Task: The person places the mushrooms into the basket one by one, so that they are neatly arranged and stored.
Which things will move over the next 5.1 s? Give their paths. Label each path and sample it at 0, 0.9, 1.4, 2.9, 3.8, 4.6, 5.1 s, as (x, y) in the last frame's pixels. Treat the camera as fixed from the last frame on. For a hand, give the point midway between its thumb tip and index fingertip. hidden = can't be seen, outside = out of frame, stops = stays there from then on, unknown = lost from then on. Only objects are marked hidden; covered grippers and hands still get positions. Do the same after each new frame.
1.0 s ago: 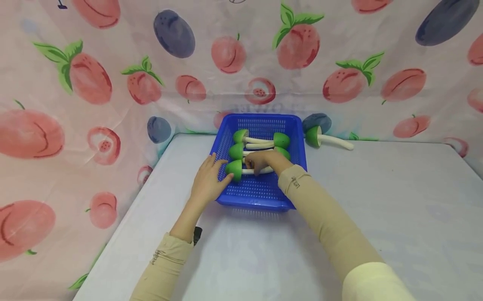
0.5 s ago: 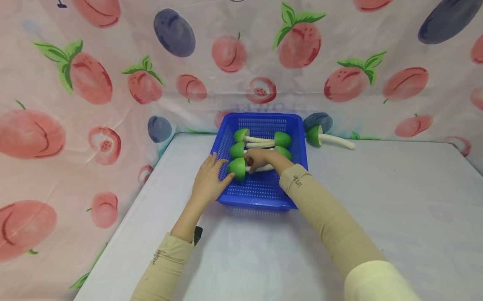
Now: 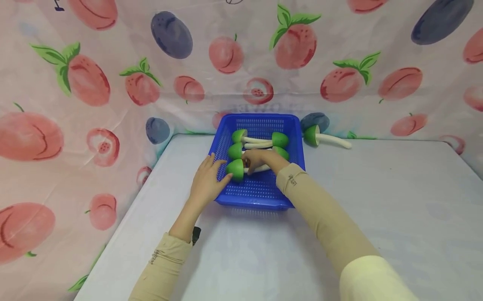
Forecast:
right hand: (247, 171) (245, 157) (245, 154) (311, 143) (315, 137) (312, 138) (311, 143)

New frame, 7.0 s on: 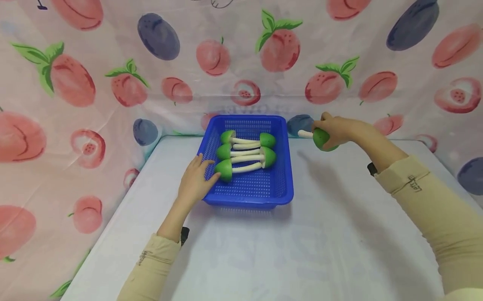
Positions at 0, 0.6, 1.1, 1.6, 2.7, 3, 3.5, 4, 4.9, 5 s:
green-capped toy mushroom with white stem: (315, 137) (304, 136) (283, 145) (255, 150) (249, 160) (250, 169) (254, 172) (253, 177) stops
right hand: (319, 141) (310, 142) (291, 150) (264, 154) (261, 163) (260, 168) (266, 171) (262, 175) stops

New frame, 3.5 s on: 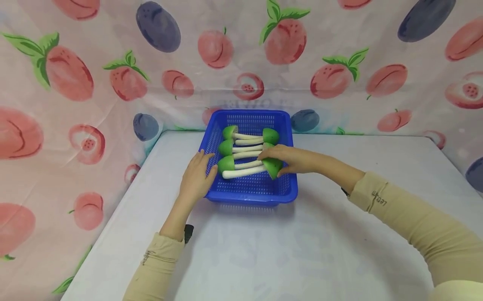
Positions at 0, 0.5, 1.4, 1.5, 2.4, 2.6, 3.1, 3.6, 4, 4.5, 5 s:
right hand: (269, 168) (265, 173) (264, 175) (265, 175) (266, 172) (264, 170) (261, 172) (259, 172) (259, 172) (257, 168) (258, 161)

